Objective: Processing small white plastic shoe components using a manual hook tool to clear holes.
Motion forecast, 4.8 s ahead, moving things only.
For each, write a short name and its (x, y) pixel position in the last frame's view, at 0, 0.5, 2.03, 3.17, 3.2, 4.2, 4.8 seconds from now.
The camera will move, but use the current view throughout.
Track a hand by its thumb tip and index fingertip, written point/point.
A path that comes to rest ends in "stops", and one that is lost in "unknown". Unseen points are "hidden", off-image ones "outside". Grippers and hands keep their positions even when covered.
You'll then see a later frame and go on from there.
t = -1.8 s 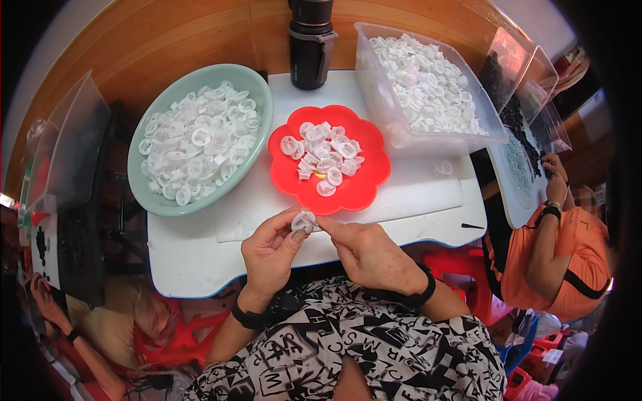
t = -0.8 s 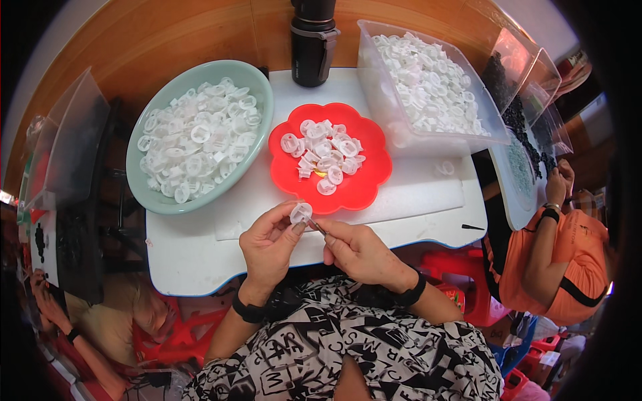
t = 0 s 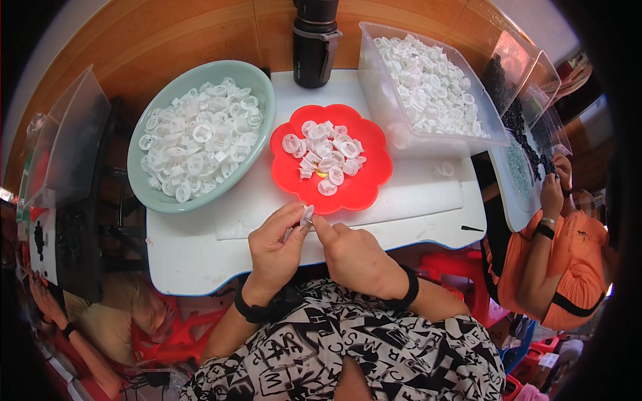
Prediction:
white plastic shoe component: (306, 216) (304, 217) (298, 217) (294, 219) (293, 218) (297, 220) (285, 212)
left hand: (305, 227)/(303, 209) (303, 228)/(301, 205) (298, 227)/(293, 203) (293, 228)/(289, 207) (295, 228)/(290, 207) (294, 228)/(295, 209) (282, 220)/(282, 201)
right hand: (331, 249)/(320, 218) (343, 245)/(332, 219) (389, 392)/(317, 351) (333, 244)/(323, 226) (333, 244)/(322, 226) (335, 255)/(324, 229) (341, 245)/(324, 217)

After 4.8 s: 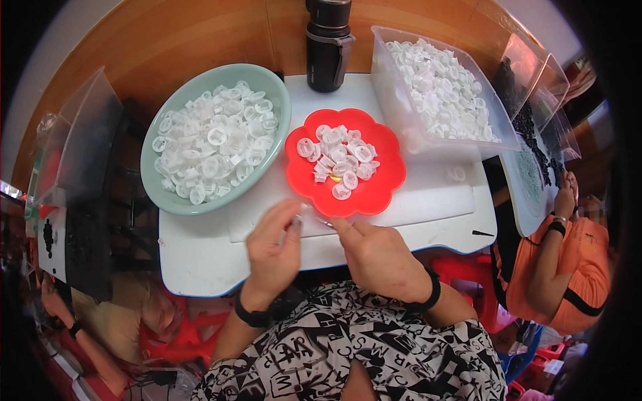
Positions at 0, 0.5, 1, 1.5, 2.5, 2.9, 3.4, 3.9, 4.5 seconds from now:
metal hook tool: (330, 225) (356, 226) (359, 229) (362, 207) (349, 223) (344, 241) (343, 244) (344, 238) (342, 233)
white plastic shoe component: (321, 174) (321, 174) (318, 172) (349, 220) (329, 231) stops
left hand: (297, 223)/(298, 204) (300, 184)/(307, 164) (312, 184)/(314, 177) (333, 234)/(349, 221) (324, 241)/(324, 215) (324, 239)/(321, 212) (323, 242)/(321, 215) stops
right hand: (355, 248)/(338, 220) (369, 244)/(360, 223) (371, 245)/(362, 225) (354, 223)/(352, 223) (347, 233)/(343, 217) (353, 253)/(339, 218) (355, 256)/(334, 222) (357, 255)/(333, 222) (359, 252)/(343, 225)

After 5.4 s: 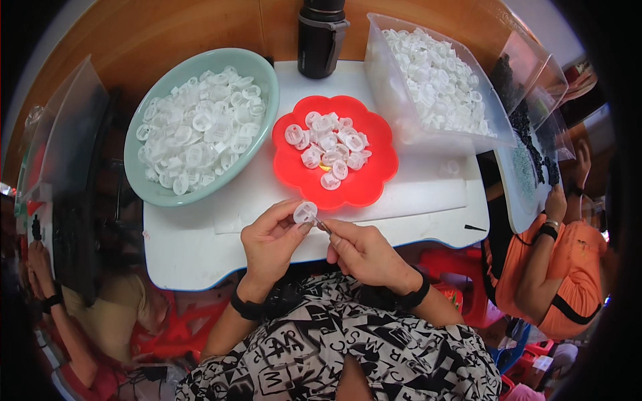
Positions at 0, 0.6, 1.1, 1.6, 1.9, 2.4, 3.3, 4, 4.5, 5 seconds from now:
white plastic shoe component: (305, 214) (309, 214) (310, 217) (314, 220) (316, 224) (309, 224) (310, 227) (310, 223) (310, 230) (267, 199)
left hand: (307, 226)/(300, 200) (310, 228)/(305, 205) (310, 229)/(307, 208) (315, 233)/(312, 210) (314, 235)/(315, 214) (308, 233)/(308, 212) (307, 236)/(309, 216) (306, 233)/(309, 213) (309, 239)/(314, 220) (271, 208)/(260, 183)
right hand: (335, 241)/(316, 220) (334, 244)/(318, 228) (342, 252)/(328, 225) (353, 252)/(338, 221) (354, 255)/(336, 224) (350, 257)/(336, 228) (345, 256)/(332, 229) (346, 256)/(333, 227) (353, 264)/(336, 233) (323, 369)/(281, 324)

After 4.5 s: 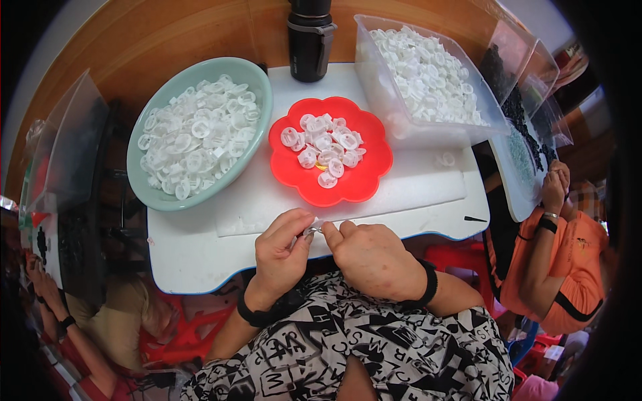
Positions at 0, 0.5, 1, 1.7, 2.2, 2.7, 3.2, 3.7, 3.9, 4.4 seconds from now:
metal hook tool: (318, 231) hidden hidden (369, 212) (341, 202) (335, 215) (329, 235) (326, 231) (329, 233) (325, 226)
white plastic shoe component: (309, 228) (266, 198) hidden hidden hidden hidden hidden hidden hidden hidden
white plastic shoe component: (307, 158) (307, 158) (307, 158) (315, 164) (329, 216) (319, 227) (306, 222) stops
left hand: (309, 236)/(312, 217) (270, 206)/(257, 183) (291, 179)/(293, 156) (307, 174)/(310, 165) (316, 229)/(313, 208) (313, 236)/(313, 211) (305, 230)/(303, 205) stops
right hand: (354, 259)/(335, 229) (325, 361)/(280, 315) outside/(354, 368) (364, 223)/(350, 218) (331, 215)/(331, 218) (331, 226)/(322, 206) (346, 252)/(325, 214) (348, 250)/(322, 211) (346, 249)/(319, 212) (346, 245)/(323, 213)

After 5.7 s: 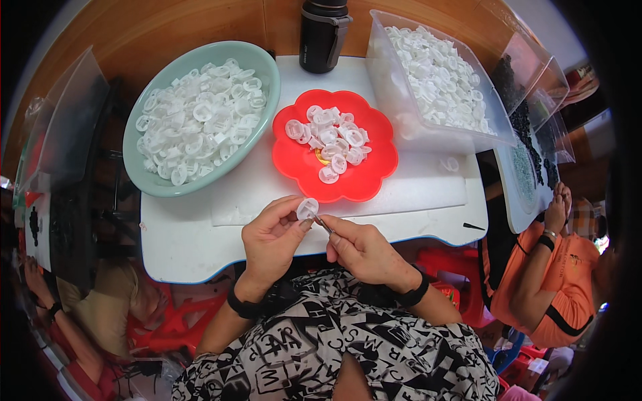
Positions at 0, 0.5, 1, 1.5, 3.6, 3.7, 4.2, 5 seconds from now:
metal hook tool: (324, 226) (317, 223) (327, 226) (326, 227) (319, 224) (319, 225) (312, 224) (310, 223)
white plastic shoe component: (307, 210) (310, 212) (309, 217) (311, 220) (288, 210) (289, 210) (300, 216) (301, 216)
left hand: (308, 223)/(304, 199) (311, 226)/(308, 202) (306, 227)/(310, 204) (307, 229)/(312, 206) (287, 217)/(284, 195) (286, 218)/(283, 196) (296, 226)/(296, 203) (295, 227)/(297, 205)
right hand: (335, 241)/(317, 214) (331, 247)/(319, 218) (346, 244)/(336, 220) (349, 248)/(336, 223) (340, 249)/(333, 226) (341, 253)/(331, 223) (342, 257)/(329, 217) (337, 256)/(327, 227)

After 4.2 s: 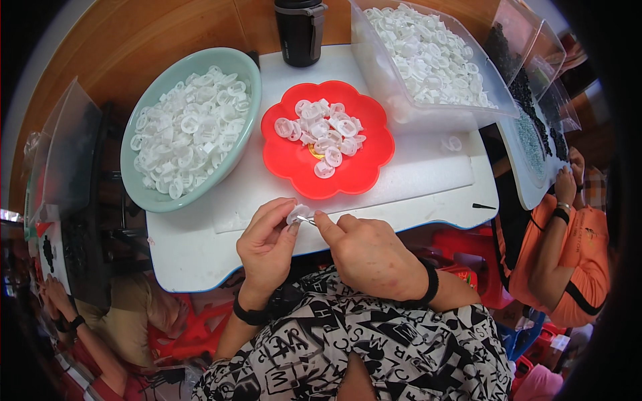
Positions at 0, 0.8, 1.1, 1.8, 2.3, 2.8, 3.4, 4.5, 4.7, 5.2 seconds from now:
metal hook tool: (311, 222) (309, 221) (307, 221) (316, 216) (311, 216) (316, 212) (312, 214) (390, 177) (389, 177) (377, 184)
white plastic shoe component: (299, 216) (300, 215) (302, 216) (299, 209) (301, 211) (301, 209) (292, 202) hidden hidden hidden
white plastic shoe component: (283, 127) (283, 127) (283, 127) (283, 127) (283, 127) (283, 127) (283, 127) (285, 136) (285, 147) (311, 197)
left hand: (296, 226)/(293, 202) (295, 226)/(294, 204) (296, 228)/(298, 209) (297, 222)/(292, 197) (299, 224)/(295, 201) (300, 224)/(294, 199) (287, 216)/(282, 193) (296, 159)/(294, 144) (298, 169)/(296, 156) (318, 212)/(299, 167)
right hand: (346, 252)/(328, 213) (340, 252)/(327, 224) (342, 249)/(328, 226) (350, 246)/(338, 217) (337, 240)/(333, 212) (350, 238)/(328, 203) (349, 240)/(334, 214) (393, 188)/(384, 180) (392, 188)/(384, 182) (381, 199)/(375, 186)

